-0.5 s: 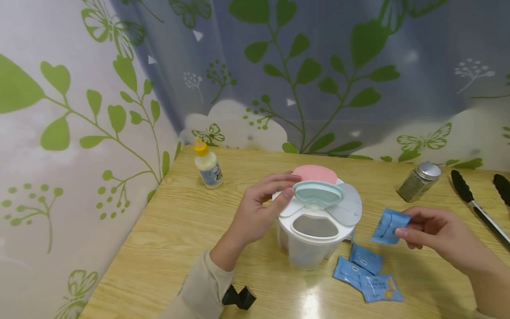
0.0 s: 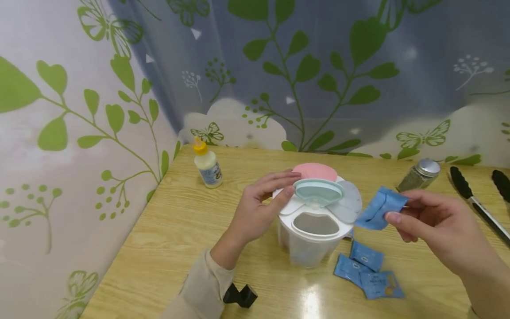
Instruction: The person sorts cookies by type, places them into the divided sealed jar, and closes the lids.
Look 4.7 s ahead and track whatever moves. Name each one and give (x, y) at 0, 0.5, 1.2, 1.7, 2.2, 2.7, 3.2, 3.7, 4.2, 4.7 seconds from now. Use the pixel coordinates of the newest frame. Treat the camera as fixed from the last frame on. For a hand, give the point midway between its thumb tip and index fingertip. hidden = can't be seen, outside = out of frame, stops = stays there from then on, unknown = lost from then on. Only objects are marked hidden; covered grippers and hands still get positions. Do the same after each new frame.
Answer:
blue cookie packet: (381, 209) (348, 208) hidden hidden hidden hidden hidden hidden hidden hidden
blue cookie packet: (382, 285) (382, 285) (382, 285) (382, 285) (382, 285) (382, 285) (382, 285) (383, 287) (391, 282) (396, 264)
right hand: (386, 209) (357, 211) (332, 224) (360, 233) (372, 243) (370, 254) (369, 273) (369, 273) (378, 262) (386, 244)

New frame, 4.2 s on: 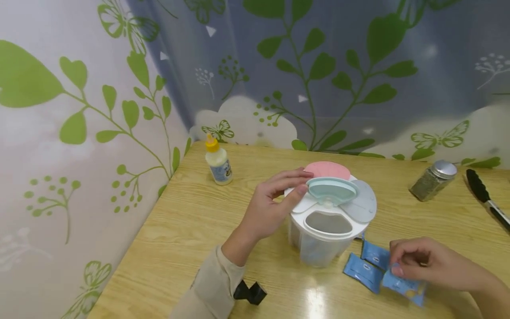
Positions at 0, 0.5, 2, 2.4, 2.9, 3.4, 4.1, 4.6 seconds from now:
blue cookie packet: (403, 284) (410, 267) (364, 205) (352, 211) hidden hidden hidden hidden
right hand: (390, 264) (399, 246) (374, 195) (362, 203) (354, 217) (377, 227) (372, 235) (356, 223)

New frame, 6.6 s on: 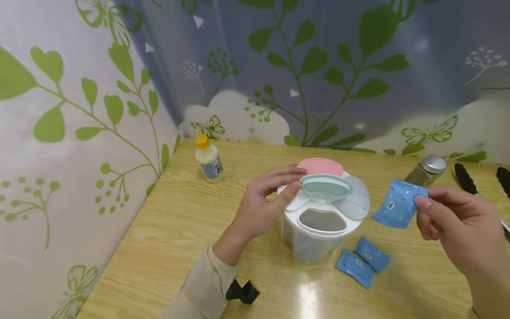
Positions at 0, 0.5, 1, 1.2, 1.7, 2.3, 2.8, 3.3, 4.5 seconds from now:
blue cookie packet: (399, 204) (350, 202) hidden hidden hidden hidden hidden hidden hidden
blue cookie packet: (355, 268) (355, 268) (355, 268) (355, 268) (355, 268) (355, 268) (355, 268) (356, 270) (373, 261)
right hand: (410, 200) (369, 203) (342, 215) (345, 216) (367, 221) (373, 232) (360, 253) (358, 263) (365, 257)

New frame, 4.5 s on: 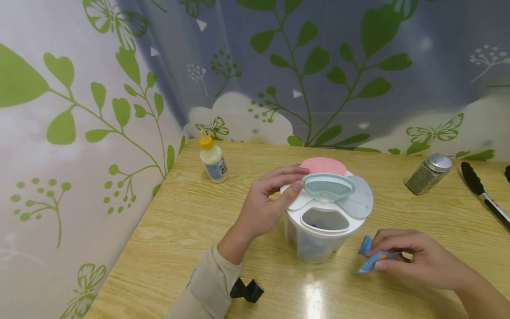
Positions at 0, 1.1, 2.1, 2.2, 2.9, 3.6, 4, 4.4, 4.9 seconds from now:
blue cookie packet: (376, 261) (348, 206) (337, 213) (320, 222) stops
blue cookie packet: (367, 245) (367, 245) (367, 245) (367, 245) (367, 245) (367, 245) (376, 256) (374, 260) (369, 258)
right hand: (369, 256) (352, 206) (337, 211) (339, 210) (373, 232) (374, 255) (375, 255) (371, 256) (367, 256)

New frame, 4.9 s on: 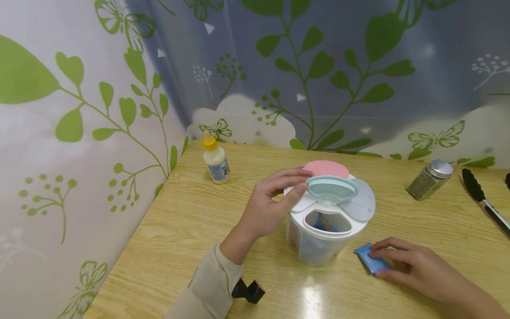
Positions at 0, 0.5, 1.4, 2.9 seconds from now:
blue cookie packet: (372, 259) (379, 248) (391, 222) hidden
right hand: (368, 260) (377, 242) (394, 211) (351, 194)

